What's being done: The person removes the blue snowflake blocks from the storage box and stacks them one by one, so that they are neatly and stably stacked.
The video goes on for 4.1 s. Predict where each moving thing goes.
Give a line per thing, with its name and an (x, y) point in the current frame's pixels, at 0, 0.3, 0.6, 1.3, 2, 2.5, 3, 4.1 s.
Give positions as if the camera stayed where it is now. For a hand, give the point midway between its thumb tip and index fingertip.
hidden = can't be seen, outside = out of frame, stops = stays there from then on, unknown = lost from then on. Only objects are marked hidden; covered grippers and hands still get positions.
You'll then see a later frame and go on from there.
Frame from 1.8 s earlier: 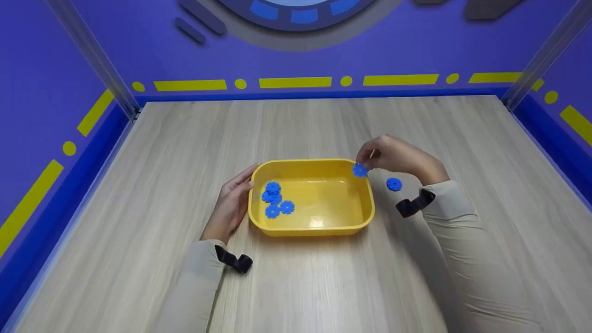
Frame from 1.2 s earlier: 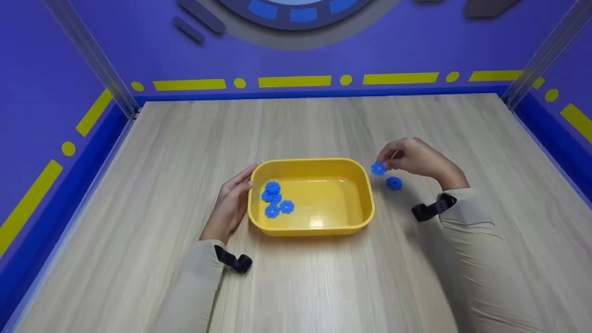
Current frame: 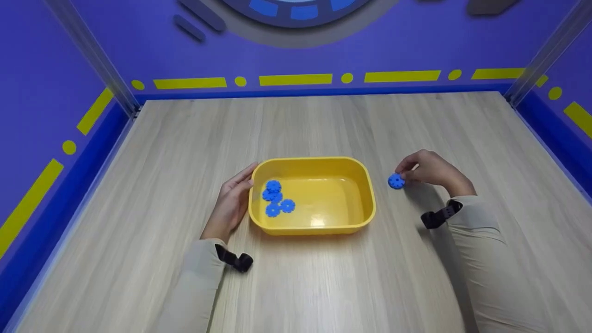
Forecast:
right hand: (402, 179) (402, 178) (399, 173) (351, 167) (307, 186) (294, 203) (291, 207) (295, 196)

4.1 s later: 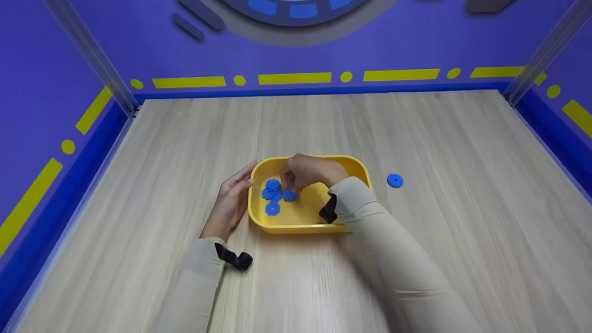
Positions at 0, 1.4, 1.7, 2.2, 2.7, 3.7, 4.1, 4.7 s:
blue snowflake block: (290, 194) (342, 167) (354, 165) (369, 164) (383, 168) (395, 177) stops
right hand: (294, 194) (346, 168) (358, 167) (375, 165) (389, 168) (402, 176) stops

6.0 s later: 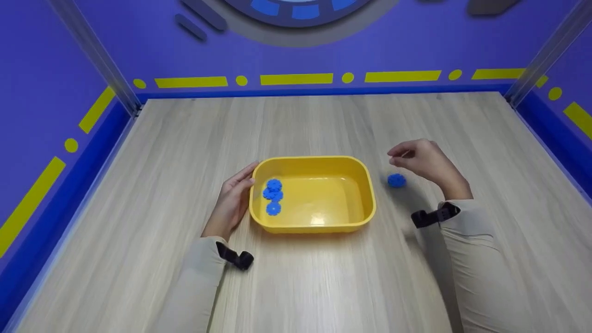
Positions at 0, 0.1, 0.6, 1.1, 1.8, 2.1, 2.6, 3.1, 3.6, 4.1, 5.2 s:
blue snowflake block: (274, 185) (274, 185) (274, 185) (274, 185) (274, 185) (274, 187) (275, 192) (283, 197) (288, 195) (297, 191) (333, 173)
right hand: (392, 163) (386, 159) (344, 157) (304, 169) (277, 185) (274, 188) (280, 194) (285, 197) (291, 195) (298, 192) (336, 174)

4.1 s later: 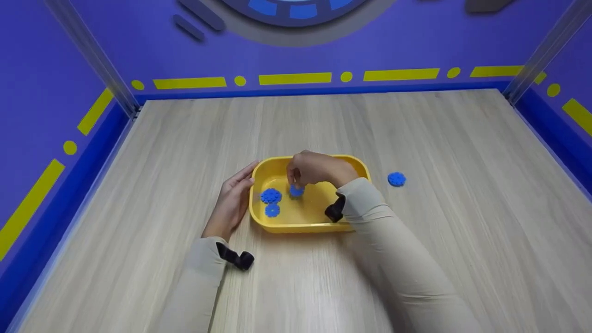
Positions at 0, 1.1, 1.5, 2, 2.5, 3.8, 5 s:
blue snowflake block: (297, 191) (333, 173) (354, 169) (373, 168) (387, 171) (397, 176) (396, 178)
right hand: (298, 191) (336, 173) (357, 169) (378, 167) (392, 172) (405, 176) (386, 160)

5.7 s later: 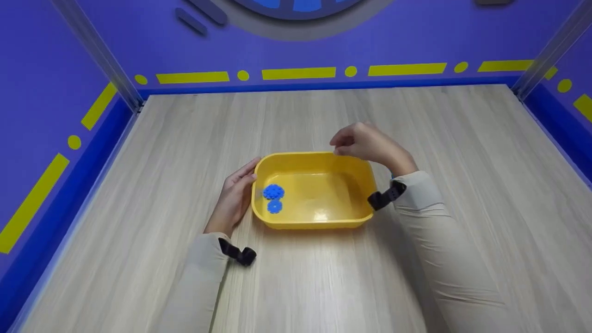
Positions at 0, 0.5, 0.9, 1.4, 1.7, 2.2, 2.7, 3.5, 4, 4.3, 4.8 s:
blue snowflake block: (277, 191) (277, 191) (277, 191) (277, 191) (275, 192) (281, 190) (290, 188) (313, 173) (334, 163) (347, 160) (370, 156)
right hand: (336, 153) (298, 170) (281, 182) (277, 192) (279, 193) (285, 191) (293, 188) (314, 173) (336, 164) (351, 160) (375, 156)

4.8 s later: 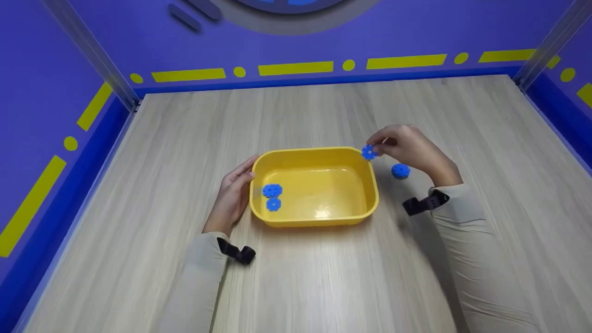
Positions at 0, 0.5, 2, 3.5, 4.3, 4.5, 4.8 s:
blue snowflake block: (369, 152) (388, 157) (401, 168) stops
right hand: (374, 151) (393, 158) (408, 167) (386, 150) (325, 156) (310, 162) (294, 172)

